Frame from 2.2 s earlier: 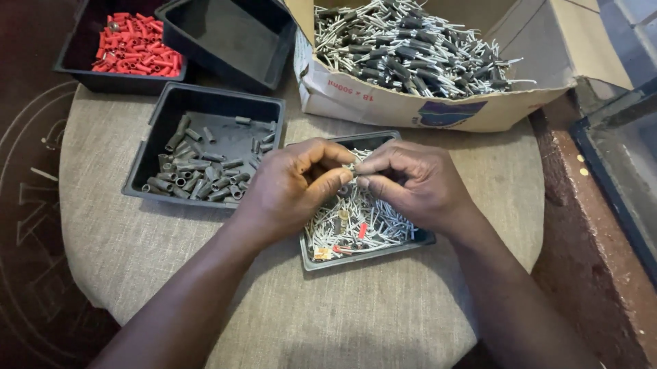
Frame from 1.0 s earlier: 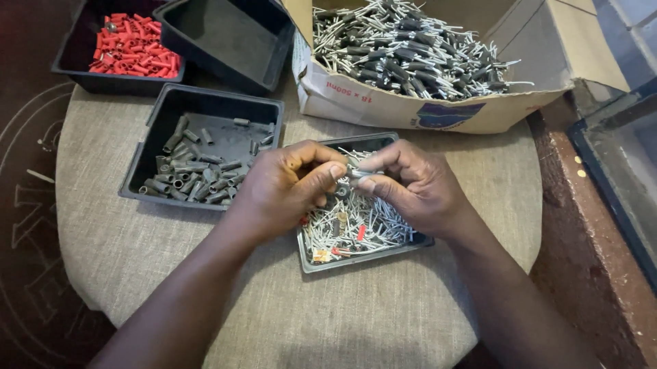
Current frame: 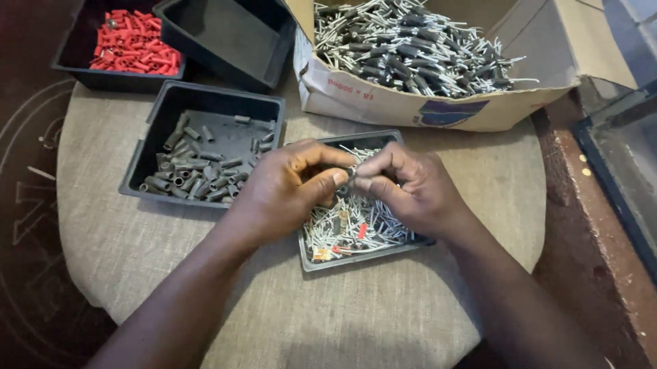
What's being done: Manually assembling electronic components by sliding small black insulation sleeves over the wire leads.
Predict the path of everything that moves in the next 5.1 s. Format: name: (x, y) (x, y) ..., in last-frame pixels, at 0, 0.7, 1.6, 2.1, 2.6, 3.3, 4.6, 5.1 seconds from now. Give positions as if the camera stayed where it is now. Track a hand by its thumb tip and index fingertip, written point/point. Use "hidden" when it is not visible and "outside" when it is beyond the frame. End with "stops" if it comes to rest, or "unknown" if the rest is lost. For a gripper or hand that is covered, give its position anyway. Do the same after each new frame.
left hand: (342, 176)/(353, 161) (342, 167)/(353, 144) (335, 161)/(350, 154) (335, 173)/(346, 167) (341, 171)/(350, 157) (339, 179)/(351, 155) (333, 164)/(351, 155) (340, 166)/(354, 158)
right hand: (362, 180)/(356, 173) (364, 176)/(357, 164) (366, 169)/(357, 160) (363, 175)/(358, 164) (359, 175)/(353, 164) (366, 172)/(352, 162) (359, 176)/(358, 152) (357, 174)/(359, 169)

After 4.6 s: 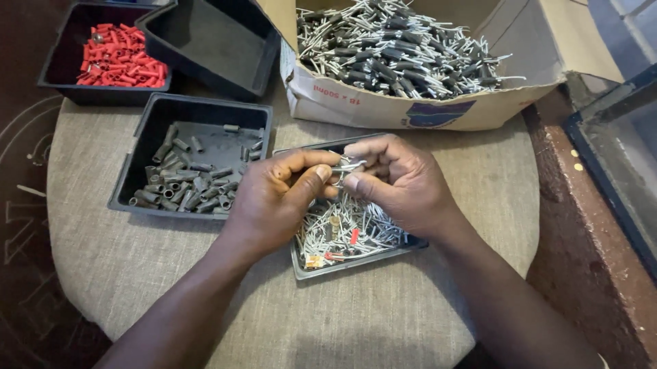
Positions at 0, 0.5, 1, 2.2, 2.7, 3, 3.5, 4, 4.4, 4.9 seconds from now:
black sleeve with wire leads: (334, 170) (339, 173) (339, 174) (313, 159) (319, 161) (324, 156) (331, 165) (439, 111) (458, 38) hidden
left hand: (321, 171)/(340, 161) (328, 172)/(343, 164) (331, 184)/(344, 166) (315, 166)/(326, 146) (320, 168)/(335, 148) (317, 159)/(332, 149) (328, 174)/(334, 167) (310, 158)/(313, 119) (224, 115)/(228, 95) (220, 162)/(224, 157)
right hand: (350, 182)/(347, 157) (347, 179)/(348, 174) (348, 179)/(349, 171) (355, 189)/(357, 187) (387, 155)/(375, 149) (373, 177)/(366, 172) (363, 179)/(368, 141) (400, 113)/(405, 108) (441, 43)/(445, 43) (384, 122)/(380, 115)

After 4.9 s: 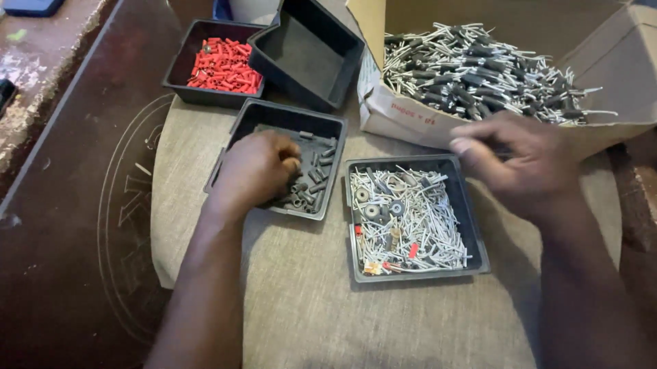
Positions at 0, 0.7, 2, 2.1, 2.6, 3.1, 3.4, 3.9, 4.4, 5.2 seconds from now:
black insulation sleeve: hidden hidden (392, 165) (394, 165) (397, 167) (398, 169) (401, 171) (406, 175) (404, 168) (402, 167)
left hand: (294, 165)/(297, 161) (325, 139)/(337, 123) (400, 174)/(402, 165) (401, 174)/(403, 164) (404, 178)/(404, 171) (405, 178)/(404, 171) (401, 178)/(405, 170) (396, 179)/(400, 173) (398, 174)/(410, 159) (393, 172)/(410, 155)
right hand: (459, 145)/(455, 137) (451, 189)/(442, 189) (439, 216)/(426, 215) (447, 209)/(433, 206) (426, 222)/(418, 215) (434, 210)/(434, 214) (441, 199)/(417, 174) (449, 189)/(449, 186) (437, 191)/(432, 195) (449, 185)/(449, 185)

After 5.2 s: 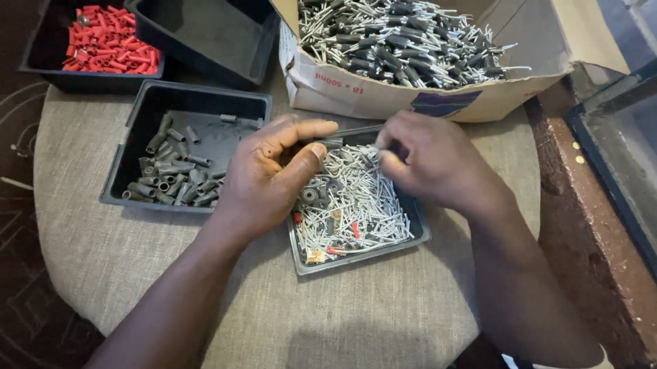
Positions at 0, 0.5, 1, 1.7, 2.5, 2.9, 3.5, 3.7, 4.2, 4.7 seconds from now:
small bunch of silver wire leads: hidden (368, 132) (361, 125) (353, 131) (352, 137) (348, 130) stops
left hand: (321, 151)/(337, 129) (324, 152)/(336, 131) (322, 146)/(330, 127) (315, 141)/(324, 121) (321, 148)/(331, 125) (317, 142)/(325, 119) stops
right hand: (384, 157)/(384, 156) (367, 134)/(374, 121) (362, 131)/(368, 120) (353, 142)/(360, 135) (373, 134)/(359, 134) (385, 162)/(382, 158) (368, 204)/(376, 203) (368, 206)/(373, 209) (355, 215)/(351, 212) (362, 191)/(357, 193)

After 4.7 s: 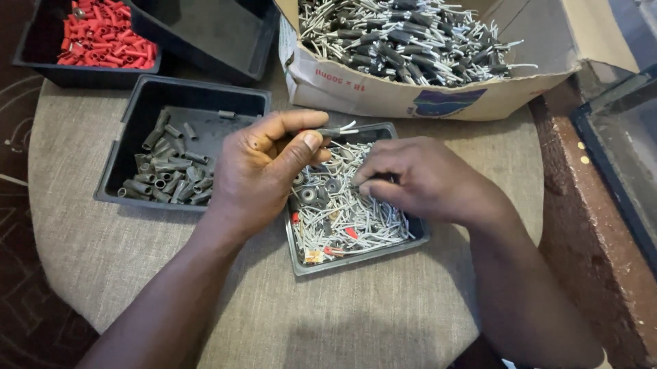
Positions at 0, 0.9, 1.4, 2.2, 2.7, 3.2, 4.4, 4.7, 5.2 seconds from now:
black insulation sleeve: (328, 132) (325, 130) (324, 130) (327, 135) (334, 143) (333, 141) (340, 146) (342, 151) (357, 137)
small bunch of silver wire leads: (348, 128) (345, 127) (344, 127) (348, 135) (353, 141) (353, 138) (357, 146) (361, 149) (359, 138)
left hand: (317, 140)/(326, 118) (314, 138)/(323, 117) (312, 137)/(322, 115) (314, 141)/(328, 122) (325, 149)/(335, 126) (321, 149)/(331, 125) (329, 160)/(335, 132) (333, 166)/(339, 138) (320, 158)/(329, 119)
right hand: (361, 190)/(357, 192) (375, 151)/(360, 130) (359, 189)/(356, 181) (388, 153)/(384, 150) (368, 152)/(367, 144) (373, 154)/(367, 143) (367, 149)/(361, 139) (359, 166)/(354, 131) (373, 146)/(367, 131)

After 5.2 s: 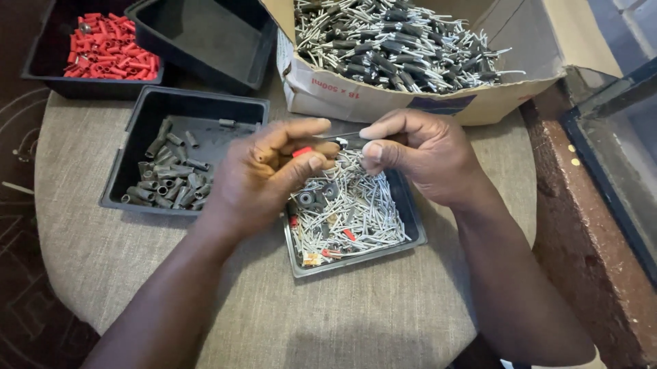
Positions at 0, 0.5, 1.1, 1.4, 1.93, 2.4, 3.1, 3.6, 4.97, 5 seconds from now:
black insulation sleeve: (355, 144) (350, 150) (334, 152) (325, 147) (328, 151) (327, 151) (334, 151) (340, 160) (323, 146) (323, 147)
small red sleeve: (302, 153) (266, 150) (226, 148) stops
small bunch of silver wire leads: (357, 145) (351, 151) (350, 153) (344, 149) (347, 155) (347, 154) (352, 151) (354, 159) (345, 147) (346, 148)
silver wire lead: hidden hidden hidden hidden hidden (375, 149) (360, 154) hidden hidden hidden
left hand: (320, 163)/(328, 126) (292, 136)/(289, 113) (324, 160)/(334, 137) (318, 153)/(328, 133) (320, 156)/(331, 136) (319, 156)/(331, 138) (327, 159)/(335, 136) (331, 165)/(341, 149) (316, 151)/(325, 134) (316, 152)/(325, 134)
right hand: (370, 151)/(364, 138) (360, 157)/(357, 144) (356, 164)/(349, 135) (381, 153)/(377, 146) (376, 194)/(373, 203) (392, 153)/(389, 153) (370, 159)/(365, 152) (355, 172)/(367, 164) (385, 140)/(378, 133) (385, 140)/(376, 131)

